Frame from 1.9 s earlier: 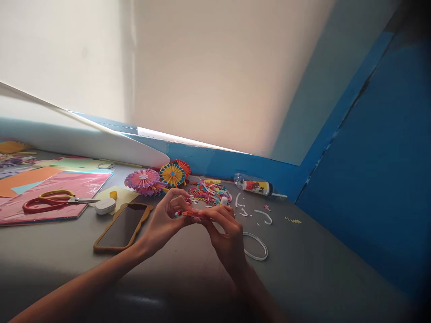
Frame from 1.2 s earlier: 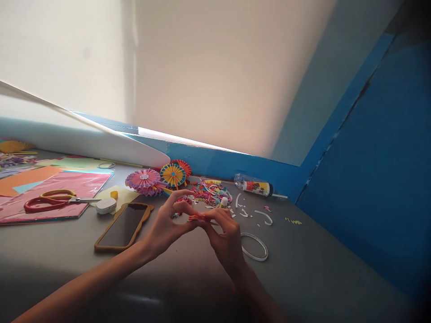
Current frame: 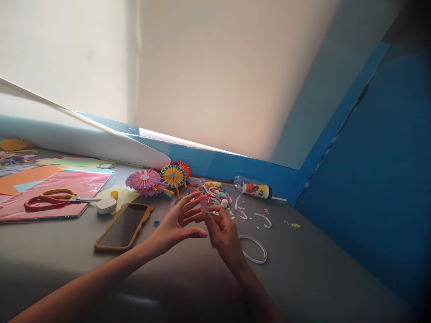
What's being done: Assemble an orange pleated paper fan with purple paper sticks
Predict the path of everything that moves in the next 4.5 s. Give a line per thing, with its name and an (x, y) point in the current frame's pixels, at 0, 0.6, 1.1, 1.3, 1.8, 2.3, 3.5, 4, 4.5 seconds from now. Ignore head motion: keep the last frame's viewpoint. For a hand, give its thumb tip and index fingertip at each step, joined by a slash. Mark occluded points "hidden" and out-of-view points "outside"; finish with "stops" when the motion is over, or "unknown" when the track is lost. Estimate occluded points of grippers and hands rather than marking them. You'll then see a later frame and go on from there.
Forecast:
orange pleated paper fan with purple sticks: (208, 218) (209, 208) (210, 202) (211, 190) (205, 249) stops
left hand: (205, 234)/(202, 193) (199, 217)/(199, 215) (191, 214)/(184, 218) (192, 209)/(192, 213) (183, 248)/(182, 254) (183, 257)/(181, 254) (184, 237)/(186, 240) (185, 240)/(186, 244) (184, 243)/(184, 246)
right hand: (206, 213)/(203, 212) (208, 214)/(207, 208) (231, 211)/(230, 210) (221, 213)/(222, 210) (167, 299)/(175, 262) (221, 222)/(216, 225) (216, 241)/(209, 247) (213, 241)/(205, 248) (214, 242)/(204, 248)

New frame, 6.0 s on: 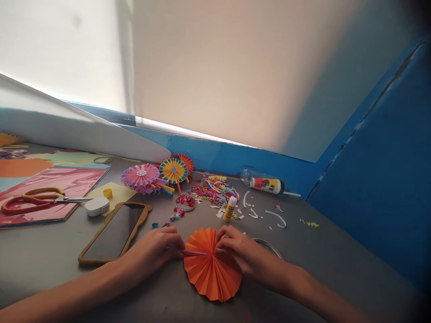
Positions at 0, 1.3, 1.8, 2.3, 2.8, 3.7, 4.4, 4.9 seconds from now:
orange pleated paper fan with purple sticks: (213, 261) (205, 244) (192, 241) (190, 262) (184, 287) stops
thin white tape ring: (267, 253) (267, 253) (267, 253) (267, 253) (267, 253) (229, 249) (205, 221) (210, 223)
left hand: (183, 251)/(186, 254) (195, 231)/(189, 202) (191, 226)/(194, 220) (187, 255)/(194, 217) (173, 280)/(199, 235) (223, 258)/(239, 246) (215, 243)/(213, 241) (214, 238)/(214, 243)
right hand: (221, 250)/(218, 260) (216, 226)/(204, 231) (210, 222)/(207, 218) (216, 225)/(227, 194) (211, 276)/(199, 280) (262, 255)/(258, 268) (218, 229)/(217, 222) (222, 230)/(216, 233)

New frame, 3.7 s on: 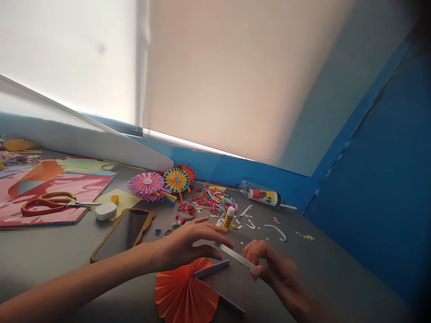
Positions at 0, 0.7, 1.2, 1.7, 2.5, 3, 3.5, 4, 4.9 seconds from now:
orange pleated paper fan with purple sticks: (189, 285) (189, 285) (189, 285) (189, 285) (190, 282) (200, 250) (203, 246) (204, 251) (201, 249)
thin white tape ring: (228, 252) (206, 227) (211, 228) (215, 237) (249, 256) stops
left hand: (222, 258)/(236, 248) (215, 247)/(213, 245) (215, 241)/(214, 246) (217, 243)/(217, 258) (186, 294)/(198, 236) (199, 236)/(204, 235) (204, 244)/(205, 235) (204, 247)/(210, 236) (203, 245)/(206, 239)
right hand: (256, 257)/(252, 269) (218, 233)/(217, 227) (222, 234)/(217, 236) (225, 244)/(223, 217) (205, 302)/(203, 249) (218, 267)/(218, 229) (227, 230)/(210, 239) (226, 235)/(209, 241) (225, 264)/(207, 242)

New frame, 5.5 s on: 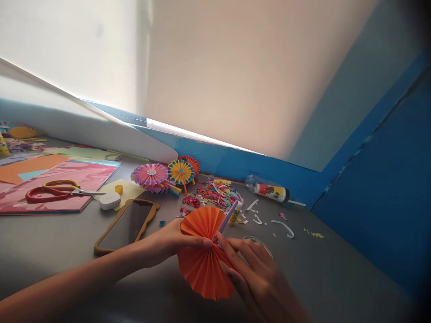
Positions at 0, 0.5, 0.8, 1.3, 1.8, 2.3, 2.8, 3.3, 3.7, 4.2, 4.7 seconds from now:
orange pleated paper fan with purple sticks: (209, 249) (209, 267) (212, 265) (211, 232) (211, 219) (210, 221) (208, 217) (206, 217) (204, 214) (202, 214) (199, 214)
left hand: (212, 243)/(215, 238) (215, 264)/(222, 248) (218, 263)/(226, 244) (208, 225)/(206, 210) (197, 217)/(205, 213) (199, 212)/(201, 211) (202, 209)/(205, 217) (199, 208)/(204, 214) (198, 207)/(204, 208) (198, 208)/(202, 213) (198, 208)/(201, 214)
right hand: (229, 268)/(217, 235) (228, 250)/(225, 250) (231, 244)/(225, 245) (228, 243)/(224, 236) (226, 224)/(220, 222) (217, 225)/(206, 226) (213, 219)/(206, 213) (212, 217)/(204, 208) (214, 215)/(200, 207) (211, 218)/(198, 209) (209, 217)/(197, 209)

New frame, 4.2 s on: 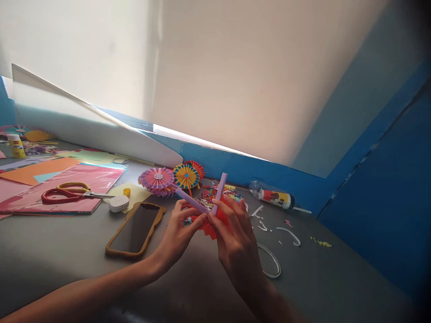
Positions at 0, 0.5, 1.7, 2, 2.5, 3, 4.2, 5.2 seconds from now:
orange pleated paper fan with purple sticks: (212, 218) (210, 218) (207, 219) (211, 218) (211, 218) (211, 222) (212, 220) (215, 240)
right hand: (219, 223)/(206, 213) (217, 222)/(206, 213) (213, 225)/(204, 214) (217, 221)/(207, 213) (224, 223)/(206, 213) (224, 222)/(207, 215) (223, 222)/(209, 216) (269, 210)/(265, 203)

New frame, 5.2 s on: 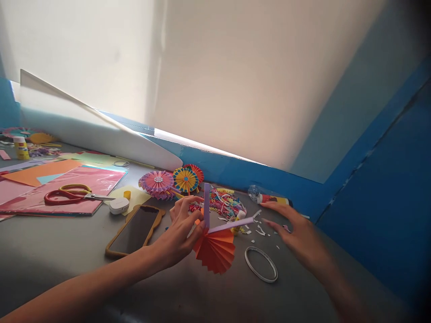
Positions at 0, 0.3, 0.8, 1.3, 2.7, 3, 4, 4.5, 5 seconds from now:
orange pleated paper fan with purple sticks: (212, 242) (214, 258) (225, 269) (228, 269) (226, 268) (226, 270) (217, 242) (221, 244) (221, 247)
left hand: (201, 220)/(205, 224) (213, 241)/(218, 241) (228, 299)/(235, 260) (229, 299)/(235, 257) (225, 297)/(233, 251) unknown
right hand: (265, 214)/(261, 207) (246, 279)/(236, 263) (246, 287)/(237, 278) (239, 275)/(232, 262) (234, 265)/(228, 269) (236, 268)/(233, 269) (239, 255)/(238, 244) (240, 247)/(228, 243) (240, 248)/(224, 244)

